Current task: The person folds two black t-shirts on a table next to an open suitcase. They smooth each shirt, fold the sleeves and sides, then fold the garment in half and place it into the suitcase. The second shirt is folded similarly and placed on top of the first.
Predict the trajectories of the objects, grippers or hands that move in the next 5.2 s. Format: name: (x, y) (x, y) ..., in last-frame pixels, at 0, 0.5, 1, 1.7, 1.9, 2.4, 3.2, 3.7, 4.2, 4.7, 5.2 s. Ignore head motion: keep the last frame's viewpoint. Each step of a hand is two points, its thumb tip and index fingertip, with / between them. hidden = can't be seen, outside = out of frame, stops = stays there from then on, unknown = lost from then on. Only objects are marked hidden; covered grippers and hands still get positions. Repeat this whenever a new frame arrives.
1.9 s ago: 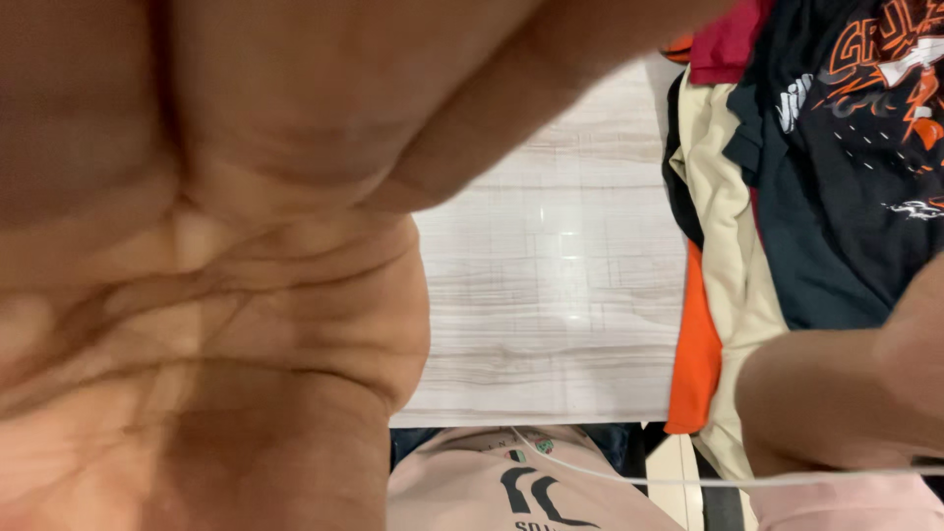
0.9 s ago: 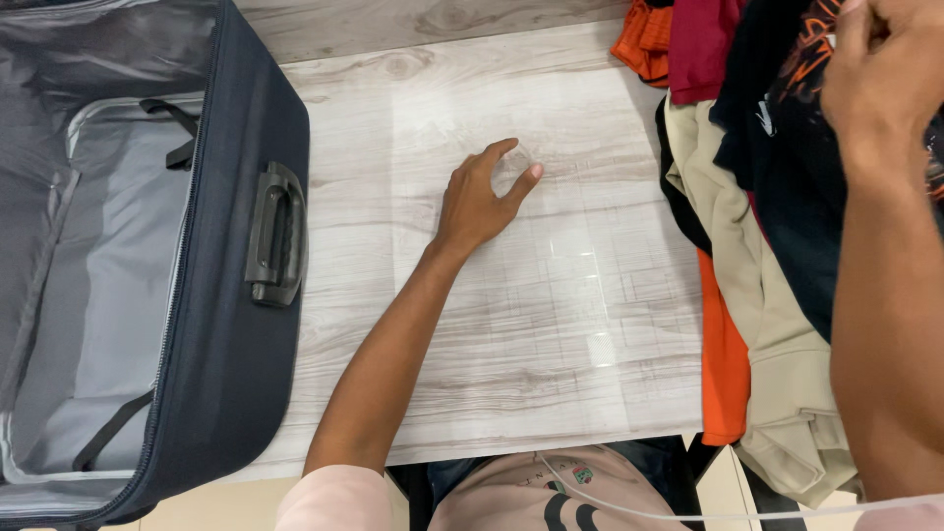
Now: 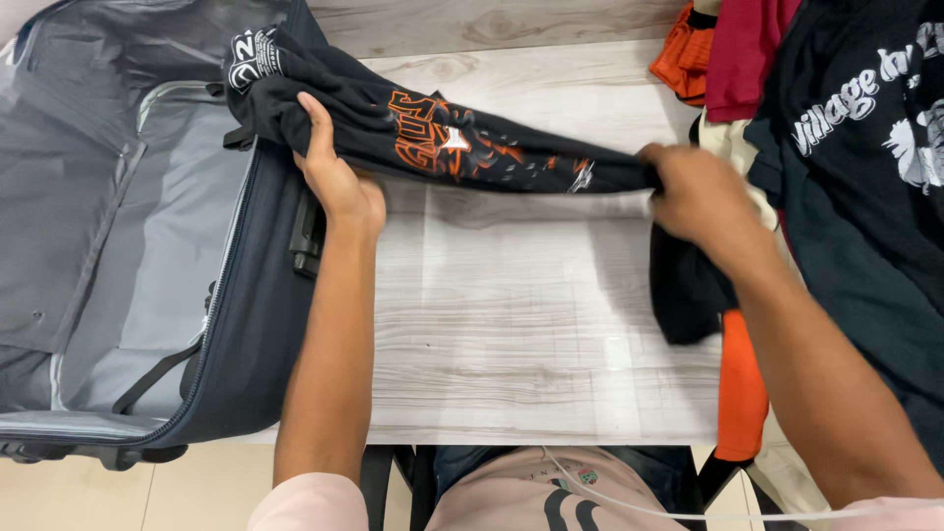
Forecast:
black t-shirt with orange Grundens print: (479, 152) (502, 235) (523, 270) (522, 282) (524, 288) (572, 233) (541, 196) (531, 190) (537, 235) (548, 258) (540, 241)
left hand: (306, 102)/(311, 79) (412, 168)/(417, 161) (442, 195)/(497, 135) (478, 197)/(487, 179) (490, 235)/(515, 196) (420, 184)/(452, 128) (499, 218)/(485, 197) (489, 227)/(441, 235) (479, 341)/(455, 329) (516, 183)/(517, 145) (488, 161)/(465, 122)
right hand: (661, 196)/(646, 158) (601, 307)/(586, 283) (528, 233)/(518, 168) (508, 223)/(511, 132) (521, 247)/(510, 165) (638, 190)/(612, 144) (567, 229)/(576, 202) (558, 265)/(603, 192) (628, 310)/(625, 266) (541, 169)/(539, 134) (603, 137)/(599, 107)

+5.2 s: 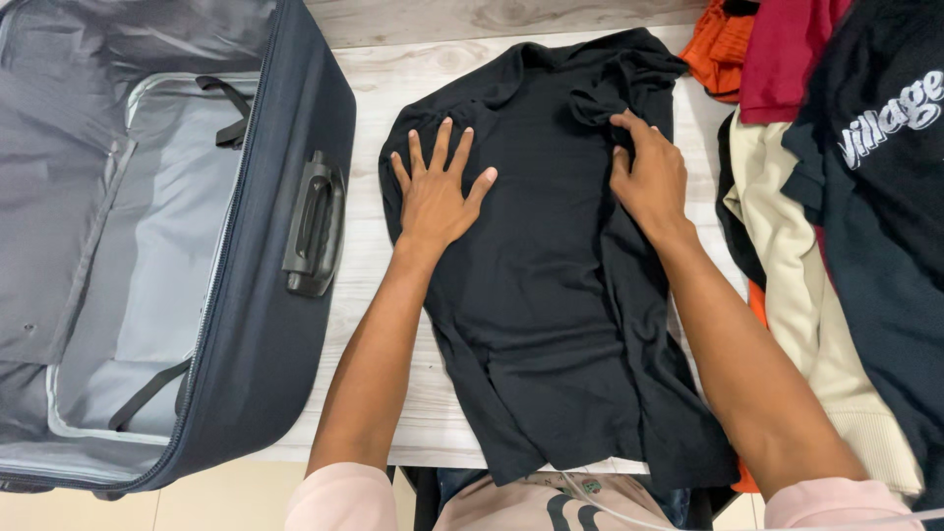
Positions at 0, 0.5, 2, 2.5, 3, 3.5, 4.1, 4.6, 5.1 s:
black t-shirt with orange Grundens print: (546, 258) (550, 253) (544, 279) (558, 261) (539, 259) (551, 276) (548, 279) (555, 267) (556, 268)
left hand: (492, 175)/(467, 131) (474, 170)/(434, 128) (585, 207)/(549, 138) (669, 153)/(655, 100) (657, 274)/(649, 236) (552, 375)/(574, 310) (657, 165)/(656, 139) (731, 146)/(694, 106) (579, 35)/(588, 53)
right hand: (618, 151)/(615, 118) (758, 107)/(766, 102) (659, 177)/(705, 150) (630, 384)/(684, 321) (672, 376)/(711, 352) (713, 408)/(726, 378) (689, 428)/(710, 405) (674, 410)/(699, 385) (689, 416)/(705, 370)

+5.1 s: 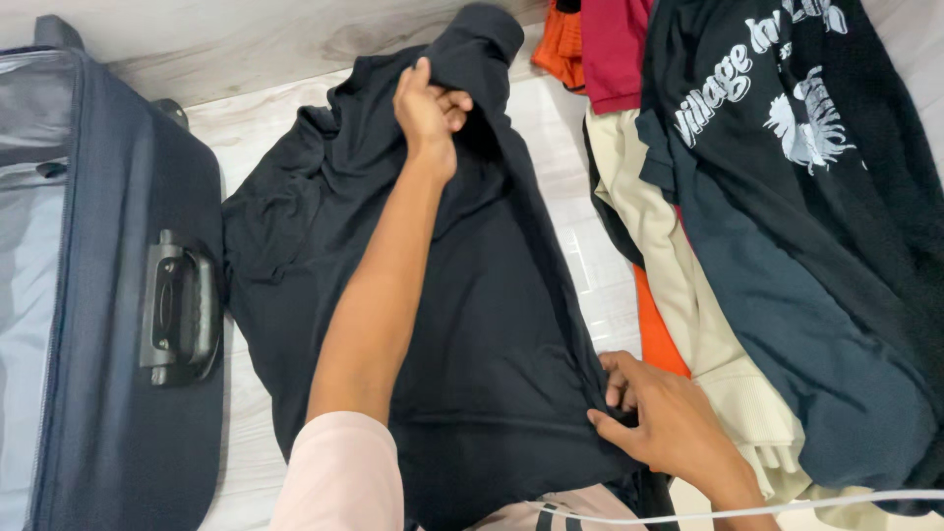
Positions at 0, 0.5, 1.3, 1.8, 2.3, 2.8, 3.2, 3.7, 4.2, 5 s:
black t-shirt with orange Grundens print: (443, 295) (421, 311) (431, 285) (432, 293) (426, 303) (431, 311) (424, 289) (469, 268) (463, 276) (457, 271)
left hand: (421, 59)/(435, 74) (395, 116)/(383, 141) (420, 21)/(408, 16) (448, 78)/(434, 63) (466, 136)/(432, 95) (416, 181)/(368, 128) (391, 208)/(335, 154) (450, 184)/(394, 129) (335, 150)/(317, 135) (315, 138)/(244, 115)
right hand: (594, 418)/(603, 367) (608, 416)/(627, 377) (641, 425)/(672, 421) (601, 500)/(604, 474) (579, 463)/(609, 435) (519, 313)/(533, 273) (405, 133)/(418, 85) (463, 110)/(487, 55) (481, 111)/(500, 59) (480, 108)/(498, 59)

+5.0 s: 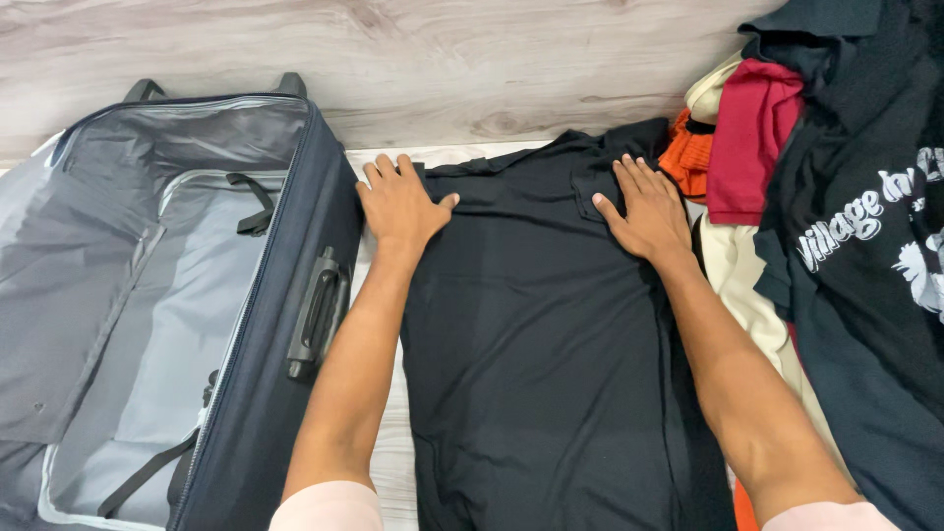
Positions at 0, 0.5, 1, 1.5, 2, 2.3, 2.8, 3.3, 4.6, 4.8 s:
black t-shirt with orange Grundens print: (546, 339) (545, 337) (550, 336) (552, 347) (550, 358) (561, 374) (559, 372) (568, 376) (583, 350) (579, 317)
left hand: (448, 198)/(397, 170) (389, 211)/(381, 195) (453, 153)/(447, 126) (449, 307)/(406, 286) (448, 410)/(399, 404) (485, 486)/(429, 477) (438, 490)/(407, 498) outside (504, 191)/(485, 186) (478, 125)/(460, 133)
right hand: (597, 199)/(619, 160) (598, 199)/(619, 162) (599, 199)/(619, 163) (598, 199)/(624, 165) (510, 235)/(531, 220) (513, 197)/(519, 198) (515, 213)/(537, 188) (517, 211)/(536, 188) (605, 183)/(630, 152) (637, 129)/(640, 101)

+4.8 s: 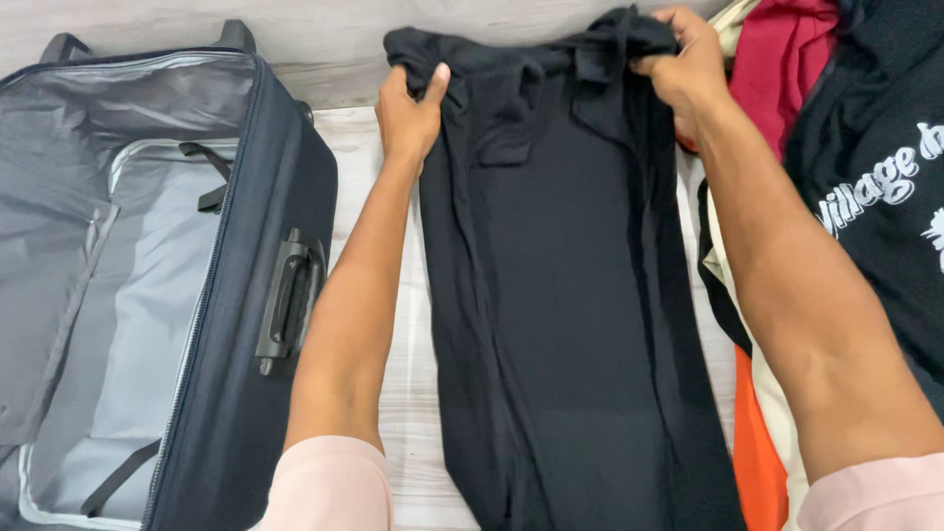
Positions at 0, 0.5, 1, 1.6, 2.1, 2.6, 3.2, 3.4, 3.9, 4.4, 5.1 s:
black t-shirt with orange Grundens print: (568, 280) (554, 203) (547, 310) (543, 320) (547, 340) (550, 335) (516, 316) (516, 319) (524, 310) (538, 313) (524, 284)
left hand: (449, 71)/(430, 81) (455, 14)/(428, 14) (457, 374)/(452, 328) (436, 372)/(440, 352) (479, 424)/(467, 366) (510, 482)/(510, 410) (407, 282)/(379, 257) (456, 310)/(372, 260) (470, 375)/(441, 311) (466, 290)/(415, 247) (422, 243)/(364, 230)
right hand: (629, 68)/(633, 34) (654, 42)/(676, 13) (629, 349)/(614, 294) (677, 340)/(652, 291) (605, 406)/(594, 363) (559, 251)/(563, 225) (640, 288)/(633, 271) (601, 237)/(601, 204) (571, 261)/(564, 228) (613, 301)/(624, 266) (617, 231)/(665, 183)

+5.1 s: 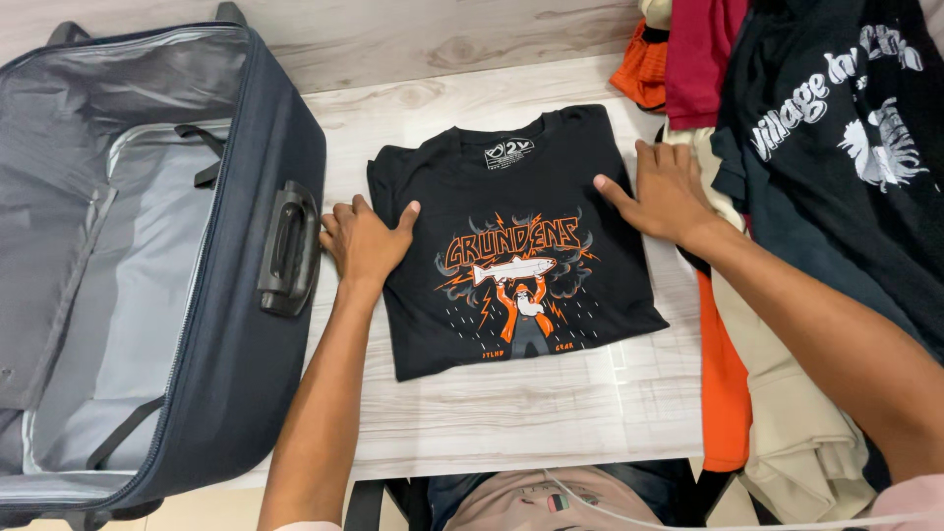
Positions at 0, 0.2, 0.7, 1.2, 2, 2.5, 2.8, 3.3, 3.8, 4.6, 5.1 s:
black t-shirt with orange Grundens print: (513, 243) (514, 241) (524, 252) (514, 62) (519, 239) (518, 289) (528, 263) (531, 255) (534, 264) (527, 297) (551, 226)
left hand: (415, 209)/(360, 200) (424, 204)/(383, 192) (460, 186)/(451, 193) (396, 67)/(385, 52) (421, 343)/(454, 306) (423, 337)/(429, 328) (399, 228)/(403, 237) (397, 221)/(364, 203) (447, 311)/(448, 283) (461, 191)/(439, 183) (489, 273)/(497, 237)
right hand: (598, 187)/(640, 142) (580, 162)/(618, 129) (551, 172)/(551, 159) (636, 43)/outside (660, 316)/(571, 277) (664, 289)/(631, 281) (634, 220)/(634, 196) (627, 208)/(649, 166) (563, 260)/(578, 224) (509, 217)/(528, 193) (622, 251)/(588, 213)

